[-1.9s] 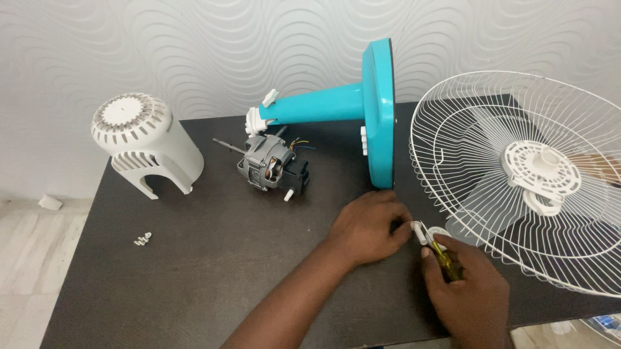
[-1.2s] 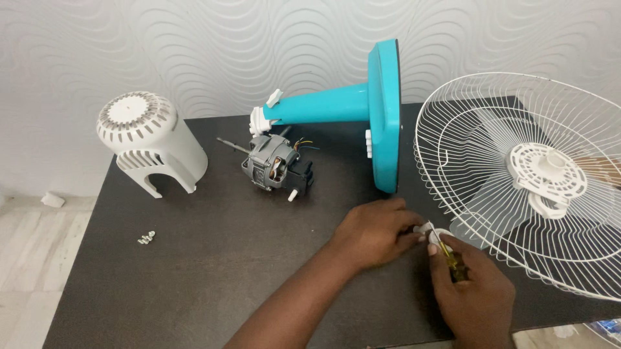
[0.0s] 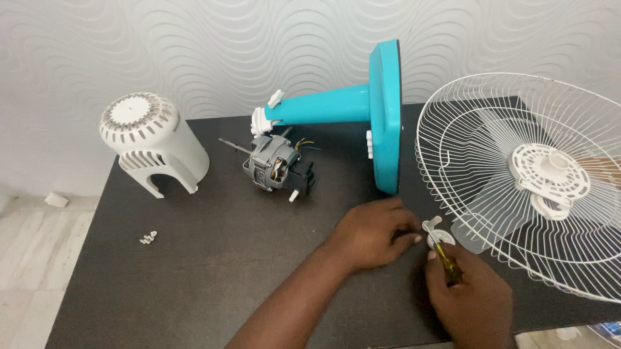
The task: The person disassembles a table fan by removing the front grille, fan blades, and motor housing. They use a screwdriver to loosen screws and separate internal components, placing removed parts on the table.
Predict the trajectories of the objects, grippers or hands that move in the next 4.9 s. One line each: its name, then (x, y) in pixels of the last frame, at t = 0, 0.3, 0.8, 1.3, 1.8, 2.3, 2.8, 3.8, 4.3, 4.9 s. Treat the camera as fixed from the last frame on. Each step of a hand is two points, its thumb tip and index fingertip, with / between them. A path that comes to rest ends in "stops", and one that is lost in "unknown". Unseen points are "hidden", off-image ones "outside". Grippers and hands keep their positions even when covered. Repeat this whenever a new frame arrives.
yellow-handled screwdriver: (441, 254) (428, 252) (345, 208) (317, 183) (320, 183) (322, 184) (321, 189) (315, 196) stops
black plastic gearbox cover: (298, 183) (298, 183) (298, 183) (298, 183) (298, 183) (298, 183) (287, 187) (284, 195) stops
left hand: (418, 241)/(413, 230) (395, 246)/(392, 230) (326, 227)/(318, 221) (300, 212)/(275, 228) (299, 207)/(277, 216) (297, 205)/(280, 217) (295, 206)/(279, 218) (297, 210)/(270, 221) (293, 204)/(267, 180) (294, 200)/(275, 183)
right hand: (434, 257)/(445, 247) (421, 258)/(429, 249) (339, 215)/(344, 213) (300, 189)/(307, 171) (304, 193)/(302, 172) (300, 188)/(303, 177) (298, 192)/(305, 193) (295, 196)/(300, 194) (295, 197)/(298, 194) (298, 196)/(305, 197)

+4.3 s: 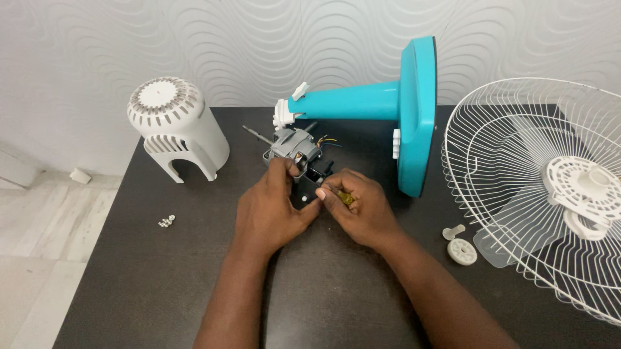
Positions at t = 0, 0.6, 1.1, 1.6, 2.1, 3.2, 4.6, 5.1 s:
yellow-handled screwdriver: (341, 195) (345, 192) (360, 184) (362, 189) (370, 189) (448, 266) (404, 240) (348, 167)
black plastic gearbox cover: (306, 192) (307, 193) (306, 195) (316, 196) (326, 192) (418, 245) (433, 231) (433, 231)
long white plastic shaft: (305, 198) (305, 198) (305, 198) (305, 198) (305, 198) (305, 198) (305, 198) (312, 184)
left hand: (317, 200)/(293, 173) (319, 197)/(301, 177) (322, 198)/(304, 174) (334, 203)/(315, 177) (338, 203)/(325, 170) (401, 249)/(396, 226) (354, 238)/(339, 239) (319, 194)/(315, 212)
right hand: (320, 194)/(323, 191) (322, 193)/(330, 194) (336, 186)/(338, 186) (339, 186)/(339, 186) (344, 181)/(343, 183) (436, 258)/(444, 260) (382, 232)/(391, 237) (336, 185)/(332, 162)

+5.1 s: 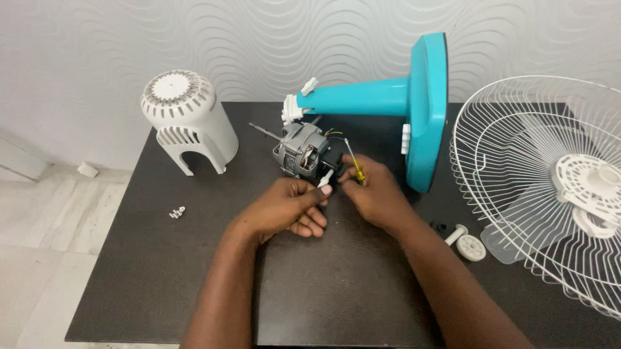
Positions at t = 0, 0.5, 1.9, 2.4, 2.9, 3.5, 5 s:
yellow-handled screwdriver: (356, 166) (363, 168) (363, 168) (361, 175) (362, 174) (362, 175) (419, 217)
long white plastic shaft: (325, 179) (323, 180) (318, 188) (317, 184) (321, 183) (325, 178) (374, 204)
left hand: (328, 191)/(323, 210) (316, 185)/(320, 203) (300, 190)/(300, 206) (297, 182)/(293, 200) (298, 181)/(298, 198) (308, 172)/(304, 196) (355, 201)/(361, 201)
right hand: (345, 184)/(340, 160) (339, 191)/(345, 149) (333, 189)/(340, 151) (333, 188)/(334, 173) (336, 186)/(333, 176) (339, 178)/(336, 176) (392, 207)/(394, 209)

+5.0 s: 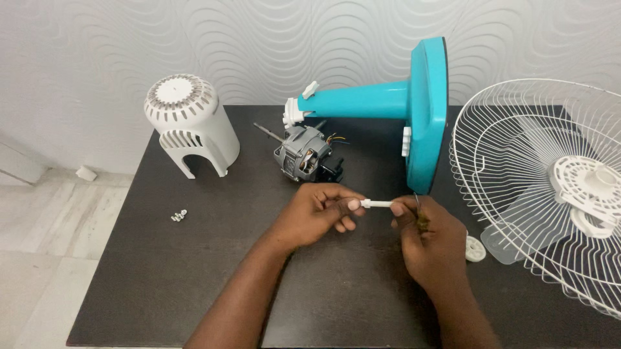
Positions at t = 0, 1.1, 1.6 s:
yellow-handled screwdriver: (421, 216) (449, 264) (468, 249)
long white plastic shaft: (376, 204) (432, 224) (457, 225)
left hand: (358, 200)/(363, 201) (376, 208)/(378, 206) (370, 205)/(369, 205)
right hand: (395, 206)/(397, 208) (432, 244)/(444, 249) (448, 242)/(462, 253)

